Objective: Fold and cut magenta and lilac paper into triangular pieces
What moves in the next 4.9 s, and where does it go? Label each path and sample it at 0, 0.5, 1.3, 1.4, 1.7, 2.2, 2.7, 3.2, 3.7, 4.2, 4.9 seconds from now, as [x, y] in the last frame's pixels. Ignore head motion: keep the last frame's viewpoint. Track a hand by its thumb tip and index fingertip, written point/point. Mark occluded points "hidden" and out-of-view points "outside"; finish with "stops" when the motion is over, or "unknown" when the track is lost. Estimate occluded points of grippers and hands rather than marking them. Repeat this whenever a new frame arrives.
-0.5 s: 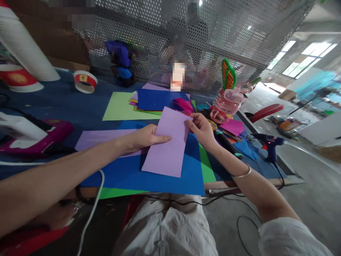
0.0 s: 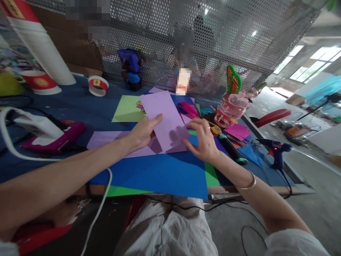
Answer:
lilac rectangular paper sheet: [165, 121] [168, 130] [159, 143] [151, 143] [156, 150] [165, 147] [164, 149] [166, 147] [169, 150] [170, 150] [164, 149]
left hand: [164, 114]/[167, 113] [168, 118]/[171, 120] [167, 136]/[165, 134] [159, 131]/[160, 131] [163, 131]/[166, 134] [173, 165]/[170, 148] [143, 175]/[152, 174] [163, 165]/[169, 162] [165, 153]/[165, 144] [156, 158]/[175, 156] [152, 162]/[177, 151]
right hand: [181, 139]/[182, 127] [186, 136]/[172, 127] [187, 141]/[178, 142] [180, 154]/[175, 156] [176, 157]/[168, 156] [178, 154]/[171, 153] [180, 163]/[175, 159] [179, 164]/[175, 162] [182, 158]/[181, 148] [180, 160]/[181, 153] [187, 152]/[185, 156]

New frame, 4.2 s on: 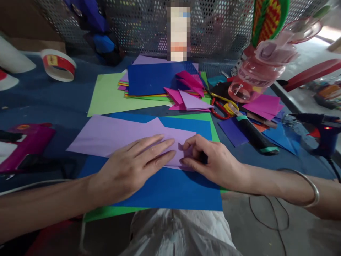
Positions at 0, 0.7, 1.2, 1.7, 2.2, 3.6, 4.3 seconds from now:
lilac rectangular paper sheet: [169, 144] [164, 137] [163, 141] [164, 140] [164, 139] stops
left hand: [150, 162]/[176, 156] [145, 168]/[176, 155] [140, 169]/[162, 169] [151, 159]/[167, 155] [153, 165]/[176, 157] stops
right hand: [184, 160]/[184, 150] [191, 152]/[190, 154] [180, 145]/[189, 150] [181, 148]/[194, 157] [181, 146]/[191, 156] [183, 158]/[195, 150] [184, 159]/[191, 148]

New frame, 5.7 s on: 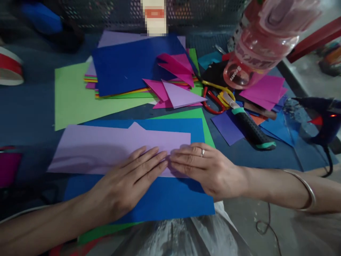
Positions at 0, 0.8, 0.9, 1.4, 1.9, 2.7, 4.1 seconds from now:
lilac rectangular paper sheet: [155, 147] [149, 149] [149, 149] [149, 151] [149, 153] stops
left hand: [144, 176]/[166, 165] [162, 200]/[169, 174] [161, 200]/[168, 177] [168, 227]/[164, 182] [165, 212]/[151, 197] [156, 213]/[144, 196] [162, 221]/[150, 195]
right hand: [190, 171]/[171, 166] [186, 178]/[171, 170] [187, 178]/[171, 170] [188, 177]/[171, 170] [190, 175]/[170, 172] [188, 177]/[171, 172] [180, 189]/[167, 177]

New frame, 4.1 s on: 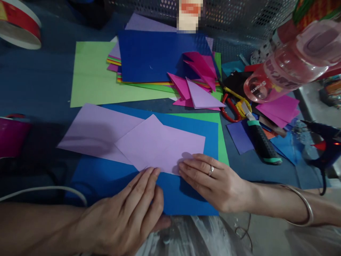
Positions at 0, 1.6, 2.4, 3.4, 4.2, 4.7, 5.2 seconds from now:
lilac rectangular paper sheet: [161, 146] [162, 151] [164, 150] [168, 155] [165, 150] [172, 149] [171, 148]
right hand: [194, 187]/[179, 173] [210, 183]/[198, 179] [209, 181]/[200, 177] [213, 170]/[201, 175] [201, 181]/[196, 174] [213, 175]/[199, 176] [208, 172]/[196, 173]

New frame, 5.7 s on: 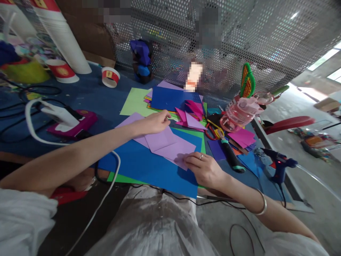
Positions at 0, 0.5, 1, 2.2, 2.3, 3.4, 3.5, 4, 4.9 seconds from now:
lilac rectangular paper sheet: [170, 145] [164, 143] [175, 148] [170, 146] [173, 148] [181, 136] [181, 136] [181, 138] [175, 147]
left hand: [170, 122]/[170, 119] [167, 129]/[169, 119] [162, 139]/[168, 140] [172, 141]/[173, 135] [172, 141]/[172, 135] [173, 141]/[176, 143] [171, 135]/[174, 144] [170, 144]/[177, 141] [165, 143]/[174, 139]
right hand: [191, 165]/[184, 167] [191, 160]/[183, 161] [183, 150]/[178, 149] [186, 151]/[179, 150] [183, 152]/[180, 147] [182, 143]/[184, 142] [182, 141]/[185, 143] [182, 145]/[186, 145] [189, 147]/[187, 137]

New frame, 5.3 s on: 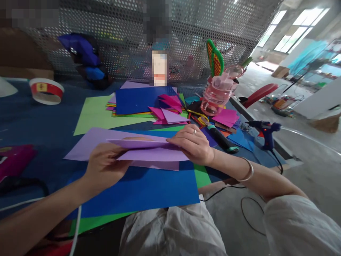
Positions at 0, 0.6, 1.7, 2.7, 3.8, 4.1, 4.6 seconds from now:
lilac rectangular paper sheet: [152, 149] [144, 154] [152, 138] [150, 140] [146, 137] [145, 137] [153, 143]
left hand: [140, 157]/[145, 155] [149, 156]/[153, 148] [155, 152]/[147, 146] [157, 158]/[148, 155] [154, 157]/[142, 159] [152, 155]/[142, 158] [160, 165]/[151, 163]
right hand: [177, 145]/[164, 144] [167, 153]/[170, 155] [159, 156]/[163, 157] [156, 162]/[162, 159] [162, 149]/[171, 158] [163, 149]/[176, 152] [154, 170]/[168, 168]

